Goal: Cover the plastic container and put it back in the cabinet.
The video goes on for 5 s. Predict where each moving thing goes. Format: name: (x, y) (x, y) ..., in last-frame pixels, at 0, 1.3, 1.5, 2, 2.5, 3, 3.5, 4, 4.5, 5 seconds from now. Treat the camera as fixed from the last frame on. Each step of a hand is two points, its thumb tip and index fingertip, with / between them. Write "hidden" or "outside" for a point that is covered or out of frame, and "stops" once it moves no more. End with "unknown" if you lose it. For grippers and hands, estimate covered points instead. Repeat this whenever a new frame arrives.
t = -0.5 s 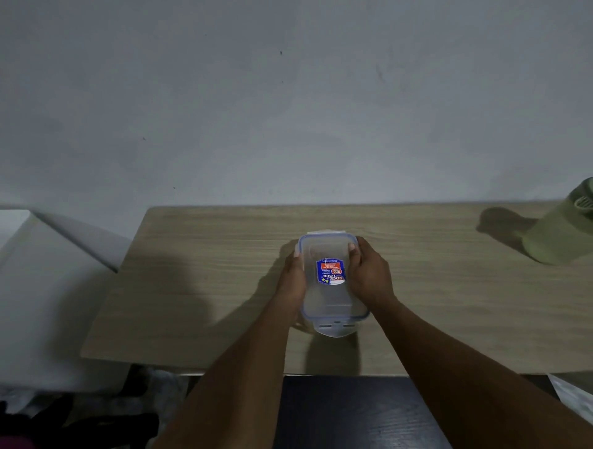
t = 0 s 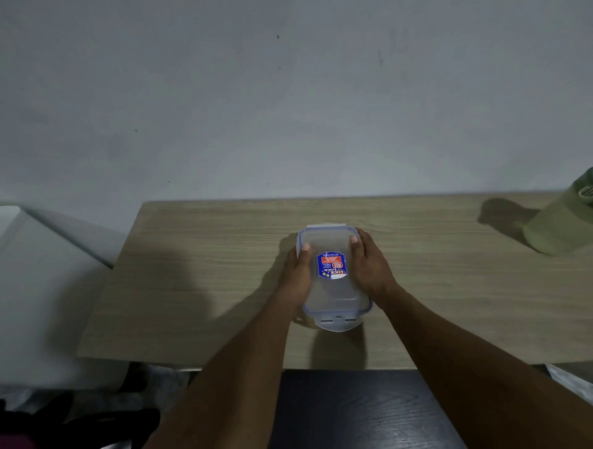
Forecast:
clear plastic container with blue-rimmed lid: (334, 274) (342, 261) (345, 260) (342, 259) (343, 260) (343, 259) (346, 262) (438, 287) outside outside
left hand: (306, 241)/(315, 250) (321, 241)/(290, 245) (321, 241)/(291, 247) (321, 241)/(291, 246) (312, 263)/(306, 265) (314, 263)/(304, 269) (315, 269)/(306, 275) (406, 301)/(386, 301) outside outside
right hand: (355, 233)/(348, 231) (354, 232)/(364, 226) (380, 244)/(400, 249) (375, 240)/(388, 244) (378, 252)/(383, 254) (376, 251)/(384, 253) (379, 260)/(387, 267) (491, 295)/(493, 307) outside outside

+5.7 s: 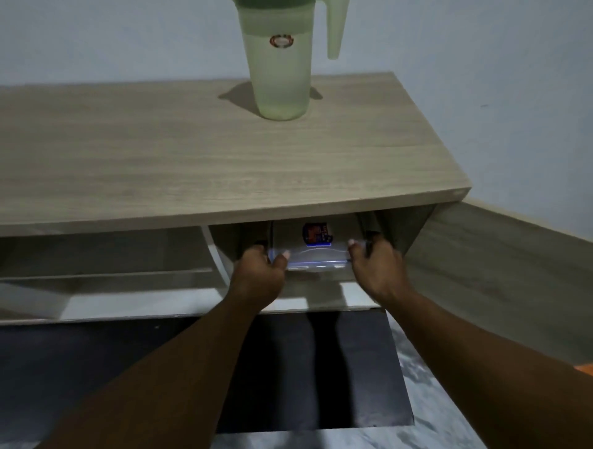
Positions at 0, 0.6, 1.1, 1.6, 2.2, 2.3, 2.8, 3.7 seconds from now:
clear plastic container with blue-rimmed lid: (317, 241) (315, 234) (312, 224) (312, 234) (312, 234) (312, 234) (312, 234) hidden
wooden cabinet door: (514, 282) (514, 282) (514, 282) (514, 282) (468, 314) (462, 330) (373, 310) (331, 255)
left hand: (288, 251)/(275, 260) (288, 310)/(290, 254) (290, 300)/(288, 250) (384, 355)/(385, 292) (552, 315)/(575, 239) (539, 323)/(568, 253) (434, 423)/(437, 381) (262, 304)/(256, 248)
right hand: (350, 237)/(359, 254) (330, 290)/(341, 248) (326, 280)/(337, 237) (458, 289)/(457, 271) outside outside (442, 373)/(414, 348) (317, 290)/(326, 227)

